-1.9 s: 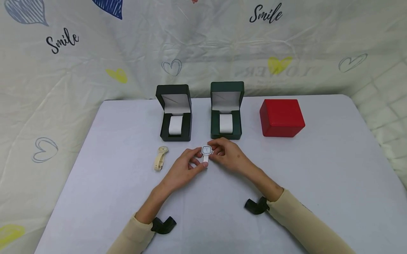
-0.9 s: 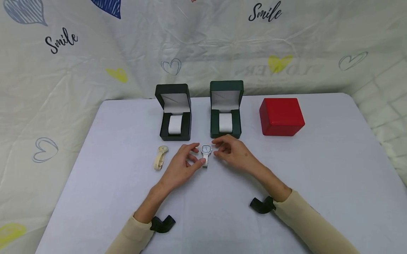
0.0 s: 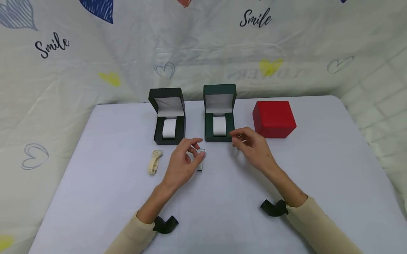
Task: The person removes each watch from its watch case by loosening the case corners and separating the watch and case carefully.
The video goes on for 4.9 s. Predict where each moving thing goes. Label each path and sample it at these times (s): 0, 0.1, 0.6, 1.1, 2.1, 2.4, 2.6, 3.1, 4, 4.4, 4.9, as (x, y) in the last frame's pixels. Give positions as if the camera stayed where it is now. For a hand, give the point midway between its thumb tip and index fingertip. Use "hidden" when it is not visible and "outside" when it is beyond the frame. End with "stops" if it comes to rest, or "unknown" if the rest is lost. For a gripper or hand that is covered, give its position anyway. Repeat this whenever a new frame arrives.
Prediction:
left hand: (209, 148) (211, 147) (226, 144) (240, 142) (259, 143) (260, 140) (260, 138) (263, 130) (266, 126) (268, 124) (268, 123)
right hand: (237, 138) (240, 136) (253, 130) (264, 128) (288, 124) (292, 124) (293, 124) (297, 122) (295, 123) stops

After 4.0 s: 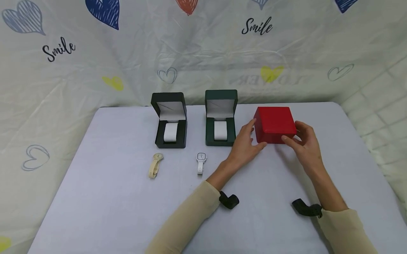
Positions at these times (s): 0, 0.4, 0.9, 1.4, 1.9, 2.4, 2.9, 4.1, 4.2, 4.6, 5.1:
right hand: (296, 128) (294, 129) (294, 129) (295, 128) (296, 126) (297, 124) (297, 120) (291, 124) stops

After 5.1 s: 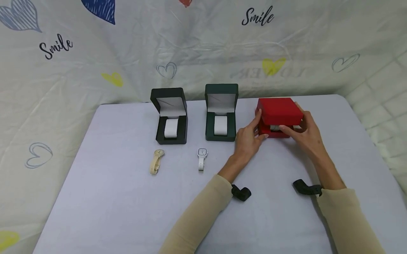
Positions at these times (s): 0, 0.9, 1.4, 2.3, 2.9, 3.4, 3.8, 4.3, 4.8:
right hand: (294, 116) (294, 114) (295, 113) (296, 108) (295, 106) (295, 104) (295, 102) (295, 97) (296, 93)

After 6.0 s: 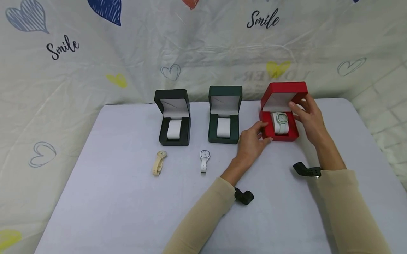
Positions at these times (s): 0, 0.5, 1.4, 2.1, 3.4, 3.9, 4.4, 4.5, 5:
right hand: (301, 96) (306, 99) (289, 118) (285, 122) stops

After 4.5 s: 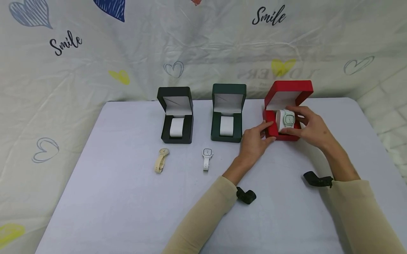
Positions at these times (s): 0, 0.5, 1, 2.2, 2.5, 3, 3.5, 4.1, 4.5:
pale green watch on white cushion: (287, 121) (287, 122) (289, 120) (290, 120) (292, 117) (293, 117) (293, 119) (294, 123) (297, 126)
left hand: (280, 130) (280, 130) (280, 130) (280, 129) (280, 130) (280, 128) (279, 128) (278, 124) (281, 121)
right hand: (291, 119) (290, 120) (293, 118) (294, 116) (296, 114) (297, 114) (297, 114) (299, 119) (305, 121)

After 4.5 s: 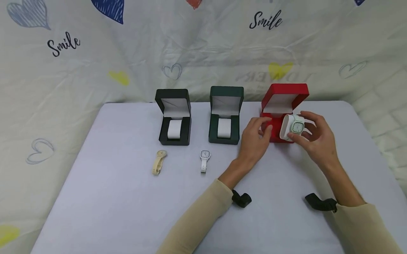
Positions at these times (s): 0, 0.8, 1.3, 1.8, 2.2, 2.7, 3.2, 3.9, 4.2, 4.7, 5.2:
pale green watch on white cushion: (294, 128) (291, 134) (288, 134) (286, 135) (287, 135) (286, 136) (286, 137) (286, 142) (285, 144) (287, 143) (287, 137)
left hand: (278, 123) (288, 125) (287, 125) (287, 125) (288, 129) (287, 129) (285, 129) (286, 135) (286, 137) (286, 135) (286, 129)
right hand: (301, 123) (299, 131) (296, 133) (294, 136) (295, 138) (293, 139) (293, 139) (297, 140) (298, 143) (299, 141) (299, 139)

